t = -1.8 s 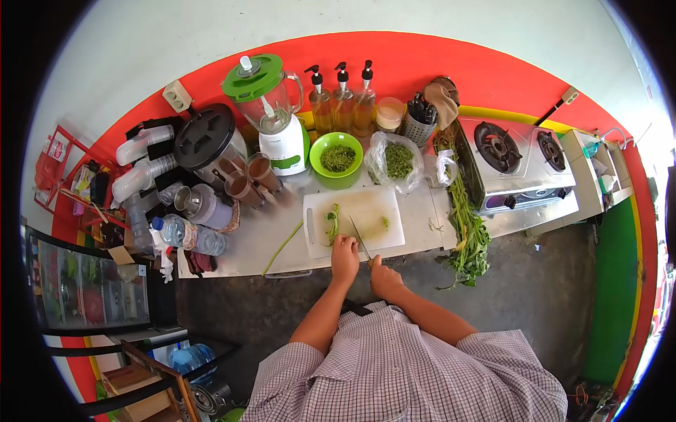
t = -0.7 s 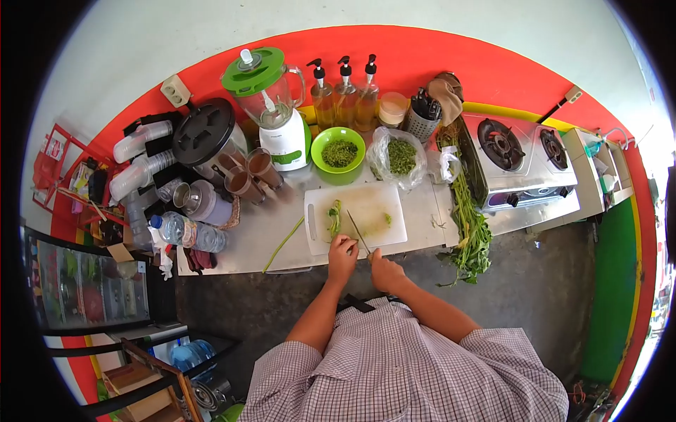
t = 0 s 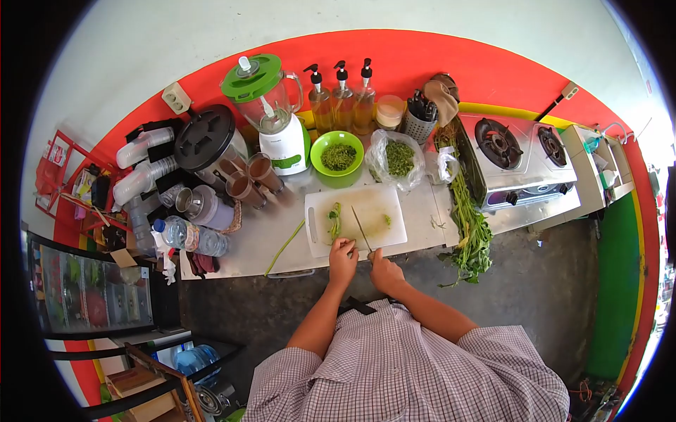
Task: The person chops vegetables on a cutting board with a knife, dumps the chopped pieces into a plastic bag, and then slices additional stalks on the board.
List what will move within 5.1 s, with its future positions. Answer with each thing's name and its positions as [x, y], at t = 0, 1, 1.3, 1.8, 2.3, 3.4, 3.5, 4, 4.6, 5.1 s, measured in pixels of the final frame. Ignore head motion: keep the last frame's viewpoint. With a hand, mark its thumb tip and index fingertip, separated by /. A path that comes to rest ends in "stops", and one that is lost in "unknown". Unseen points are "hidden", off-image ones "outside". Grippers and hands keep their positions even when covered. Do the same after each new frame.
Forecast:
kitchen knife: [362, 230] [360, 232] [363, 237] [373, 232] [383, 234] [376, 237] [374, 234] stops
short thin green stalk: hidden hidden hidden hidden [348, 226] [370, 238] [370, 237] [367, 237] stops
left hand: [355, 249]/[354, 241] [347, 248]/[345, 244] [327, 249]/[323, 241] [326, 235]/[322, 233] [350, 233]/[348, 230] [367, 246]/[370, 241] stops
right hand: [374, 271]/[381, 255] [372, 273]/[381, 256] [372, 277]/[381, 261] [378, 271]/[390, 254] [390, 272]/[399, 254] [390, 277]/[397, 257] [391, 272]/[396, 252] [390, 273]/[394, 252] [386, 269]/[392, 252] [384, 270]/[390, 253]

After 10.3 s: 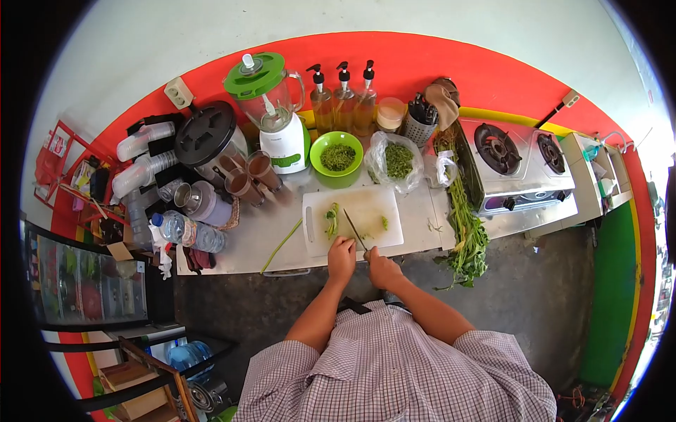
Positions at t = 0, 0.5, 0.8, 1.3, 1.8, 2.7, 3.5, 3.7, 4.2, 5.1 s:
kitchen knife: [356, 232] [368, 240] [383, 230] [375, 235] [370, 233] [369, 234] [375, 234] [374, 236] [371, 232] [370, 233]
bunch of green stalk pieces: [332, 223] [332, 223] [331, 220] [326, 221] [319, 222] [362, 236] stops
left hand: [354, 244]/[353, 242] [330, 241]/[327, 237] [329, 235]/[323, 229] [326, 228]/[323, 229] [316, 227]/[316, 225] [331, 241]/[331, 235] [358, 240]/[361, 236] stops
right hand: [373, 272]/[378, 256] [379, 279]/[386, 263] [391, 272]/[400, 255] [391, 275]/[396, 256] [385, 274]/[390, 254] [381, 275]/[387, 256] [384, 274]/[392, 257] [388, 273]/[393, 256] [383, 272]/[390, 250] [382, 272]/[389, 251]

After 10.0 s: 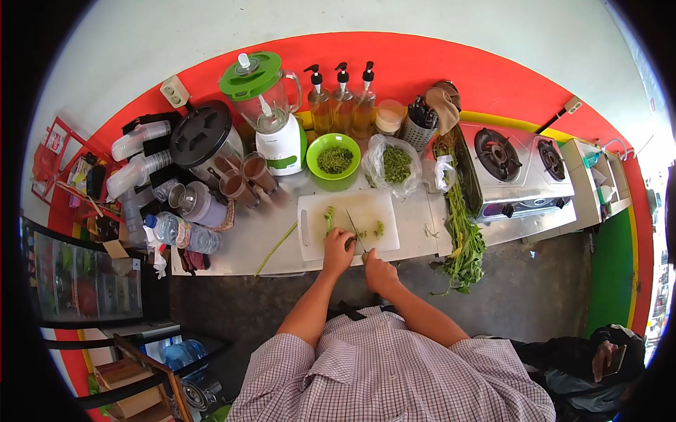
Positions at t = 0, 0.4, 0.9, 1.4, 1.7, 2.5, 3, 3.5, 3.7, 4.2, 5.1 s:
right hand: [370, 273]/[376, 253] [370, 273]/[376, 254] [370, 275]/[376, 257] [369, 274]/[375, 253] [369, 273]/[375, 257] [368, 276]/[374, 259] [367, 280]/[373, 262] [367, 279]/[373, 260] [367, 283]/[373, 264] [366, 280]/[372, 264] [375, 277]/[385, 264]

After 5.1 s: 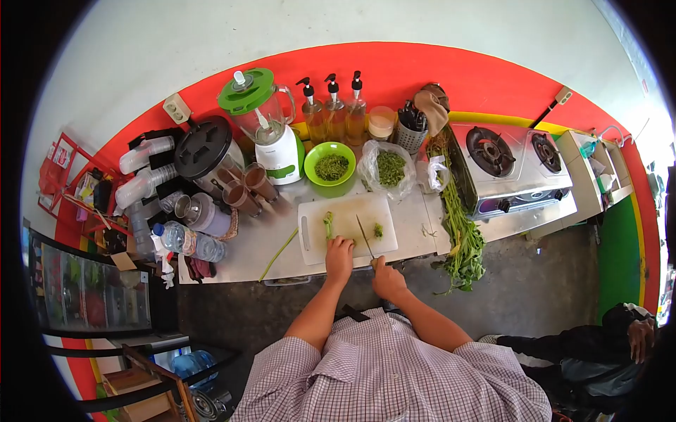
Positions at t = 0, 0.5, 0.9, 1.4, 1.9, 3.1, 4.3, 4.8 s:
kitchen knife: [365, 238] [357, 245] [357, 244] [355, 240] [355, 245] stops
right hand: [375, 278]/[384, 264] [367, 280]/[374, 270] [367, 282]/[374, 265] stops

